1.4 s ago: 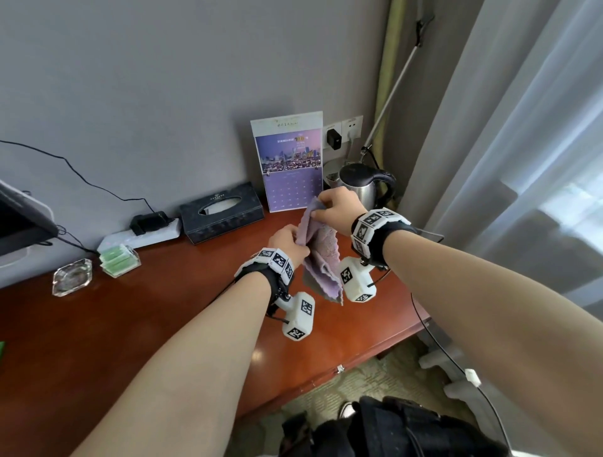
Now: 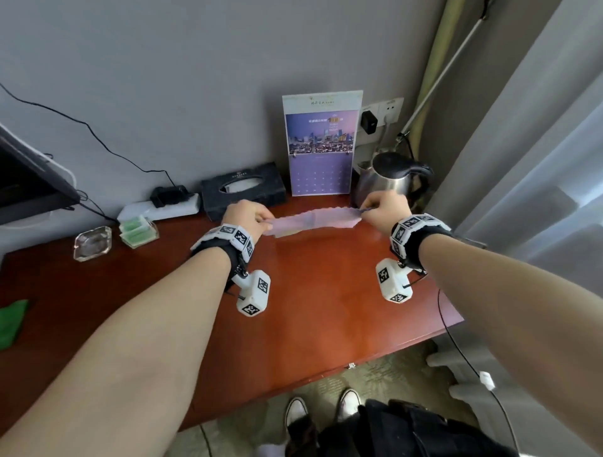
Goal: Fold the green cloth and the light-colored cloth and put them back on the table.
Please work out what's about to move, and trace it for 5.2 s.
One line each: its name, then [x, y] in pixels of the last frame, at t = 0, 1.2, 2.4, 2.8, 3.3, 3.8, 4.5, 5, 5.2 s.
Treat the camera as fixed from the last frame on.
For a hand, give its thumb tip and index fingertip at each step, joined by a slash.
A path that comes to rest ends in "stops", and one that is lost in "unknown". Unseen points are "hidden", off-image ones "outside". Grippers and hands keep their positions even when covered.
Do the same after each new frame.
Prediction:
light purple cloth: [314, 221] [318, 281] [311, 287] [323, 282] [355, 265] [353, 271] [356, 271] [355, 266] [355, 266]
left hand: [270, 228]/[275, 223] [270, 271]/[275, 275] [280, 296]/[282, 298] [309, 280]/[307, 275] [355, 276]/[359, 270] [334, 287]/[333, 270] [343, 291]/[341, 263] [332, 295]/[342, 280] [332, 296]/[341, 286]
right hand: [368, 215]/[360, 214] [358, 257]/[350, 259] [295, 277]/[266, 276] [312, 260]/[301, 265] [375, 260]/[358, 257] [378, 267]/[365, 269] [381, 270]/[371, 270] [365, 296]/[360, 281] [365, 299]/[360, 282]

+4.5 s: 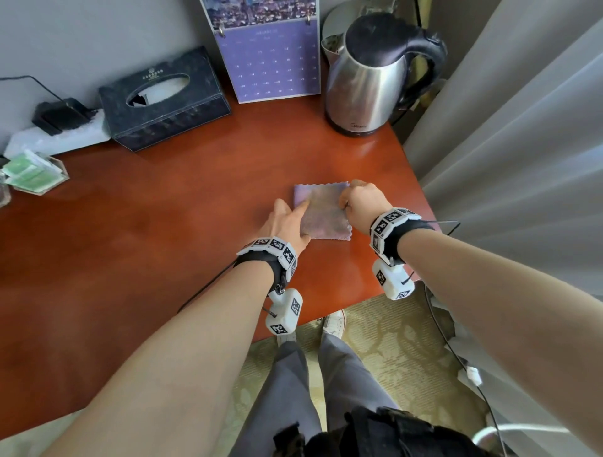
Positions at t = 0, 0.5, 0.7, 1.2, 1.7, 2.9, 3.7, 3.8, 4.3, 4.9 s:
light purple cloth: [323, 211] [322, 205] [322, 204] [308, 211] [182, 19] outside outside outside outside outside
left hand: [306, 237]/[305, 201] [293, 243]/[305, 224] [294, 243]/[303, 231] [281, 208]/[286, 206] outside outside outside outside outside outside
right hand: [356, 209]/[343, 208] [333, 243]/[328, 223] [334, 245]/[329, 224] [326, 221]/[327, 213] outside outside outside outside outside outside

